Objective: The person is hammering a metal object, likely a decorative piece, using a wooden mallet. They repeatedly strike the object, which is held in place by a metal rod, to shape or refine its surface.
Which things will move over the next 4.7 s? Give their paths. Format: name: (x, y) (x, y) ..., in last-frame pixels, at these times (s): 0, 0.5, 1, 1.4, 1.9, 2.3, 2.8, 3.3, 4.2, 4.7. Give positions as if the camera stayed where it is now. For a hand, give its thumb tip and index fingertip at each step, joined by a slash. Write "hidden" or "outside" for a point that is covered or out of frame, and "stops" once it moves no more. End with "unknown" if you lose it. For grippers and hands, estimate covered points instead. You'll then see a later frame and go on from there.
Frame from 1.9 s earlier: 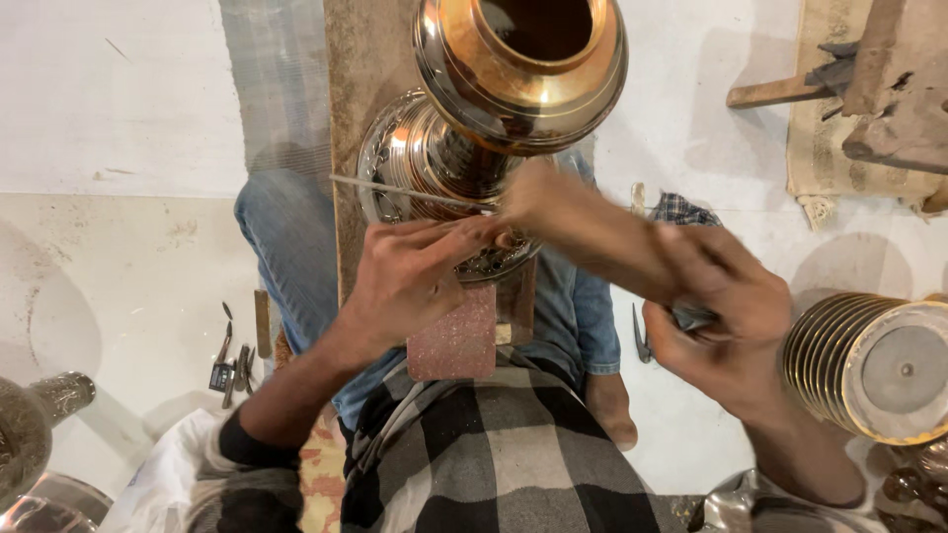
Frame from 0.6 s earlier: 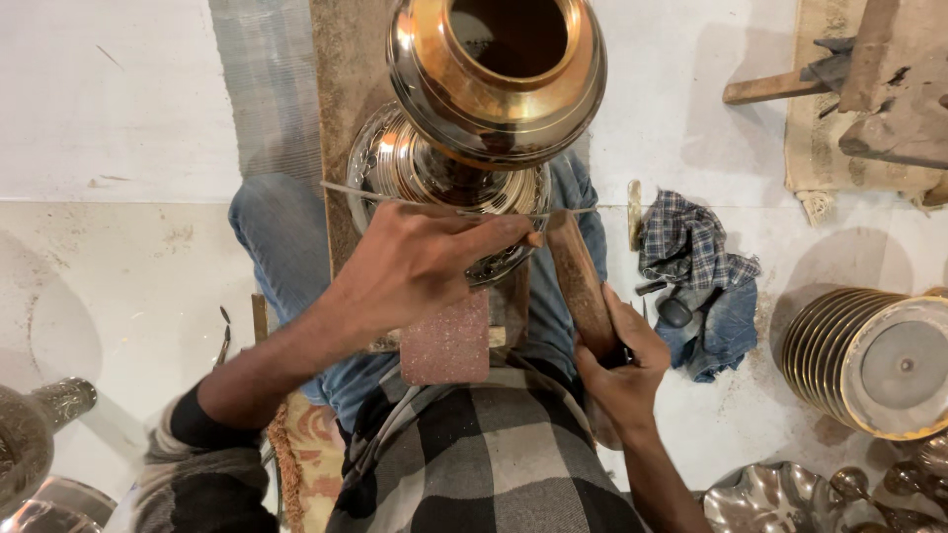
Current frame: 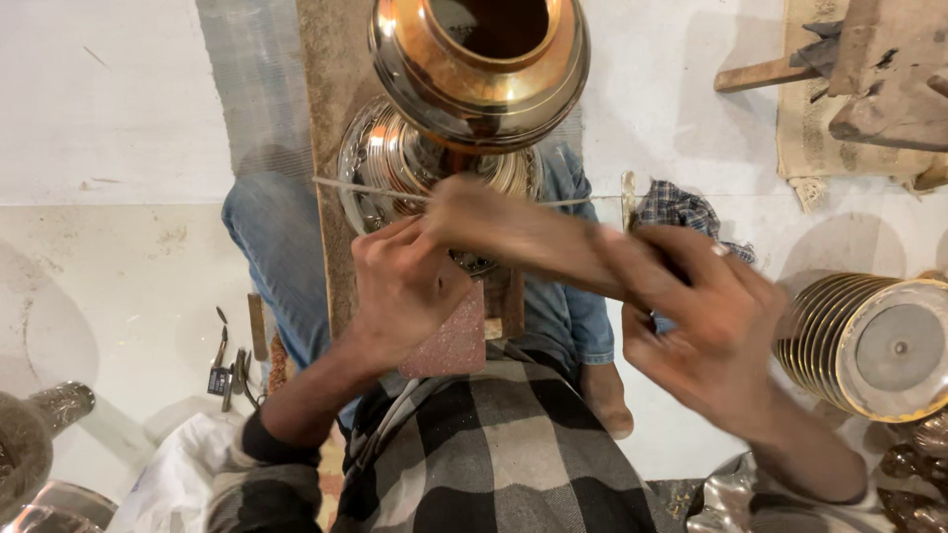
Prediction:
wooden mallet stick: (578, 252) (499, 221) (482, 229) (617, 245) (615, 287) (545, 278) (556, 250) (575, 241) (625, 282) (529, 251)
small metal chisel: hidden hidden hidden hidden (492, 230) (407, 230) hidden hidden (486, 232) hidden
left hand: (452, 246)/(467, 205) (436, 248)/(442, 229) (424, 260)/(420, 242) (437, 250)/(439, 232) (451, 241)/(484, 208) (403, 231)/(396, 209) (405, 263)/(376, 216) (421, 249)/(433, 213) (426, 224)/(485, 213) (423, 257)/(423, 249)
right hand: (641, 298)/(613, 241) (574, 243)/(505, 181) (567, 270)/(475, 201) (638, 270)/(551, 224) (638, 335)/(645, 276) (569, 326)/(579, 256) (584, 298)/(465, 216) (634, 302)/(608, 214) (587, 323)/(595, 301) (574, 268)/(513, 226)

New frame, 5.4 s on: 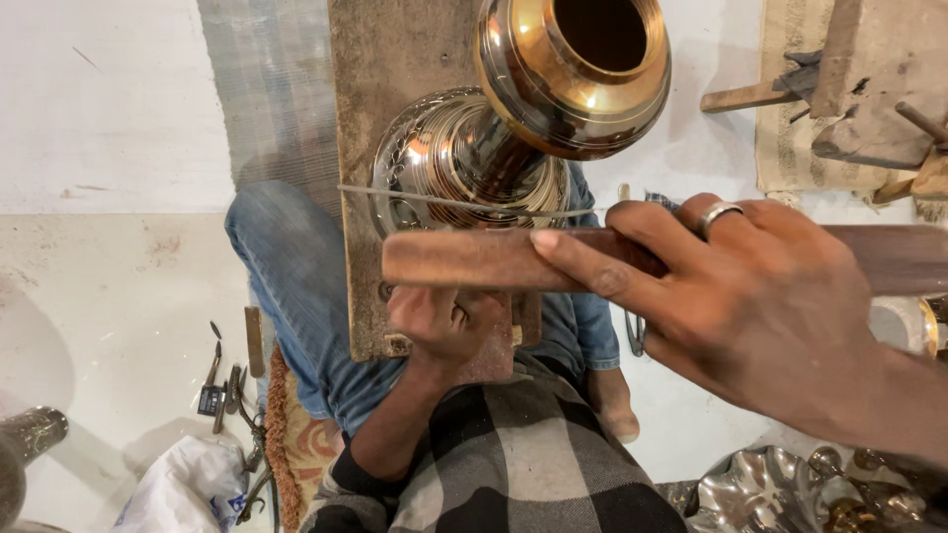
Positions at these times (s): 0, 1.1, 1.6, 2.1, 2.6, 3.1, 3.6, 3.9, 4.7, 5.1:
wooden mallet stick: (652, 259) (602, 237) (630, 301) (593, 240) (583, 230) (578, 244) (607, 251) (583, 252) (628, 226) (587, 278)
small metal chisel: hidden (471, 235) (524, 239) (480, 226) hidden hidden hidden hidden hidden (481, 212)
left hand: (468, 276)/(471, 261) (455, 234)/(476, 204) (471, 229)/(532, 222) (453, 225)/(487, 206) (445, 254)/(443, 243) (437, 266)/(441, 252) (440, 260)/(444, 246) (422, 258)/(406, 235) (433, 232)/(440, 211) (444, 211)/(477, 196)
right hand: (636, 291)/(546, 235) (660, 288)/(633, 223) (608, 347)/(631, 302) (641, 300)/(642, 232) (653, 286)/(539, 207) (635, 308)/(532, 229) (648, 329)/(547, 237) (627, 304)/(506, 226) (686, 289)/(593, 198) (565, 331)/(583, 278)

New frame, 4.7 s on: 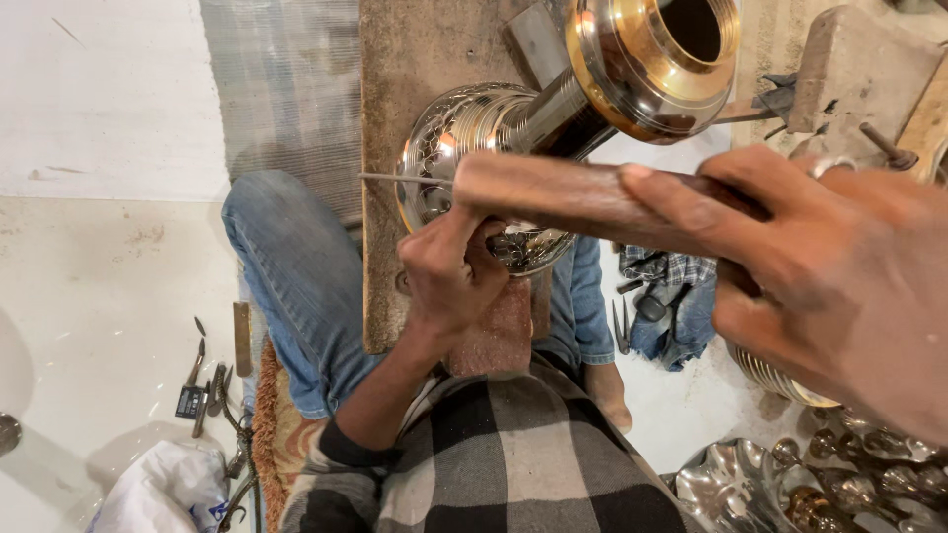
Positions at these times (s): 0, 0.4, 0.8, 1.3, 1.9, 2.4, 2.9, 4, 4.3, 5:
wooden mallet stick: (689, 210) (624, 266) (600, 271) (639, 284) (639, 209) (741, 178) (619, 300) (623, 334) (594, 319) (646, 353)
small metal chisel: hidden (528, 200) (547, 213) (559, 236) (523, 203) (448, 182) (566, 245) (548, 279) stops
left hand: (479, 218)/(491, 197) (490, 198)/(528, 183) (486, 199)/(552, 198) (524, 220)/(561, 228) (488, 207)/(527, 180) (468, 203)/(469, 171) (514, 229)/(573, 238) (521, 248)/(537, 270) (516, 256)/(528, 276) (518, 251)/(515, 253)
right hand: (736, 269)/(661, 183) (601, 316)/(621, 265) (576, 315)/(611, 257) (632, 312)/(657, 290) (680, 259)/(679, 176) (679, 252)/(688, 213) (571, 315)/(581, 313) (565, 297)/(580, 306) (562, 295)/(576, 313) (583, 301)/(596, 311)

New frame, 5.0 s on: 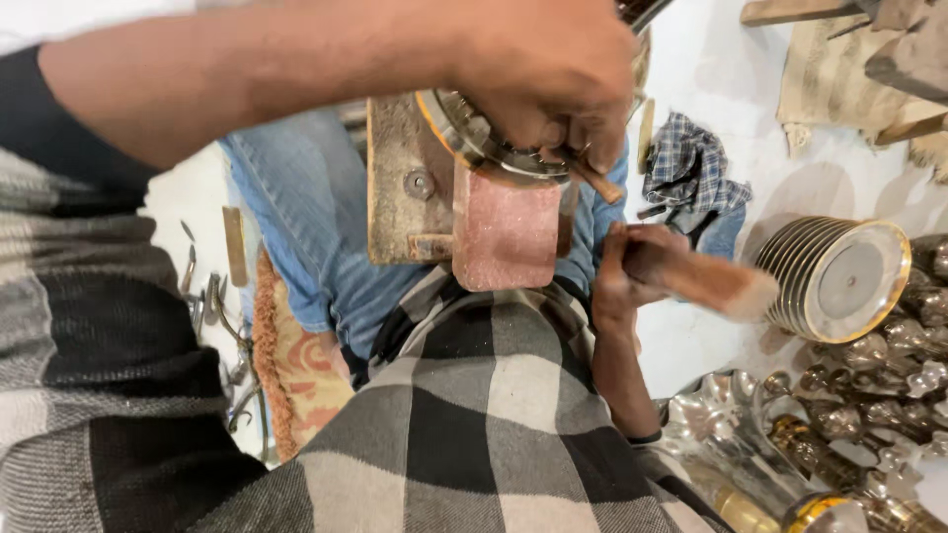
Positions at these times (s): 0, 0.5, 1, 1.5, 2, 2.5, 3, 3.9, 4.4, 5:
wooden mallet stick: (689, 275) (661, 184) (653, 158) (762, 64) (725, 89) (675, 159) (690, 253) (752, 271) (675, 130) (714, 108)
small metal chisel: (590, 176) (591, 137) (559, 123) (549, 100) (560, 99) (575, 118) (587, 169) (557, 164) (519, 115) (489, 104)
left hand: (562, 143)/(558, 144) (530, 90)/(602, 119) (568, 150)/(586, 114) (493, 99)/(552, 77) (507, 71)/(565, 69) (535, 103)/(603, 108) (547, 144)/(597, 164) (527, 106)/(576, 153) (515, 111)/(545, 89) (475, 84)/(511, 72)
right hand: (621, 216)/(635, 228) (642, 203)/(653, 205) (677, 187)/(700, 179) (736, 137)/(762, 111) (654, 173)/(667, 166) (680, 194)/(696, 181) (633, 211)/(646, 227) (654, 215)/(680, 220) (692, 188)/(725, 148) (742, 149)/(779, 127)

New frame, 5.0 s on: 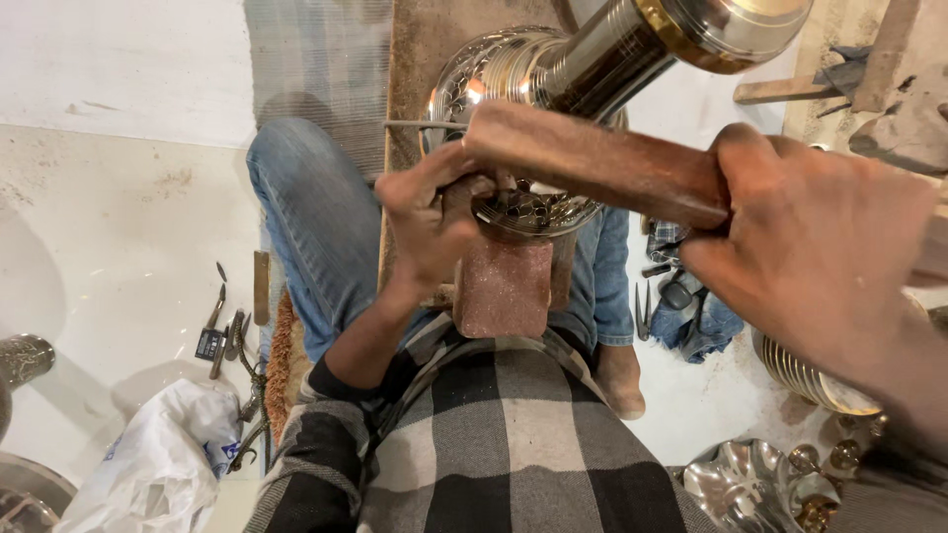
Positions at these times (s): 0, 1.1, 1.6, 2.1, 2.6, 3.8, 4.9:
wooden mallet stick: (681, 185) (678, 304) (614, 301) (676, 210) (646, 205) (690, 255) (663, 186)
small metal chisel: (481, 178) (552, 228) (537, 248) (510, 202) hidden (320, 111) (404, 157)
left hand: (470, 161)/(499, 152) (528, 206)/(566, 226) (521, 220)/(536, 233) (498, 192)/(514, 181) (462, 186)/(489, 179) (347, 107)/(334, 89) (424, 161)/(424, 132)
right hand: (709, 221)/(739, 203) (639, 276)/(655, 275) (614, 288)/(626, 290) (665, 239)/(682, 214) (669, 223)/(697, 209) (605, 274)/(624, 253) (614, 206)/(622, 163)

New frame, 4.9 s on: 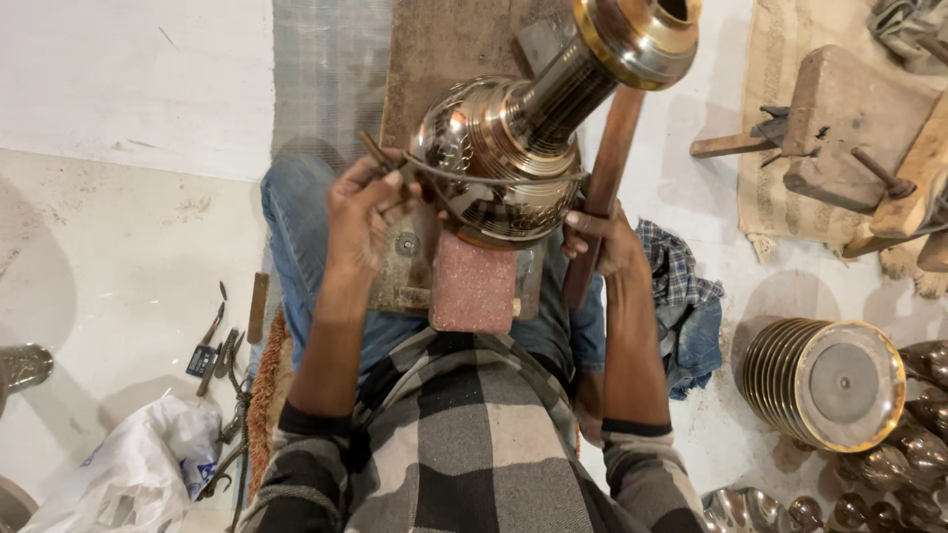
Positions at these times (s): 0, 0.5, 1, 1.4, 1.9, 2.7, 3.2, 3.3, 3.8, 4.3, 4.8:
wooden mallet stick: (603, 192) (582, 210) (595, 197) (629, 220) (603, 256) (542, 221) (518, 227) (538, 224) (574, 217) (607, 251) (592, 291)
small metal chisel: (385, 160) (379, 105) (392, 65) (390, 143) (468, 191) hidden hidden hidden hidden (542, 220) (539, 235)
engraved brass vase: (541, 118) (521, 112) (526, 112) (523, 123) stops
left hand: (401, 164)/(403, 141) (387, 113)/(394, 88) (400, 68)/(410, 46) (410, 160)/(416, 143) (470, 191)/(478, 170) (484, 228)/(469, 203) (496, 233)/(487, 216) (493, 233)/(484, 211) (505, 232)/(512, 218) (520, 211)/(547, 209) (519, 221)/(548, 218)
right hand: (562, 207)/(571, 177) (527, 226)/(540, 222) (547, 222)/(560, 213) (567, 236)/(581, 230) (530, 284)/(533, 289) (598, 231)/(609, 207) (590, 237)/(591, 223) (610, 220)/(624, 216) (599, 263)/(618, 242) (554, 296)/(567, 296) (586, 311)/(594, 308)

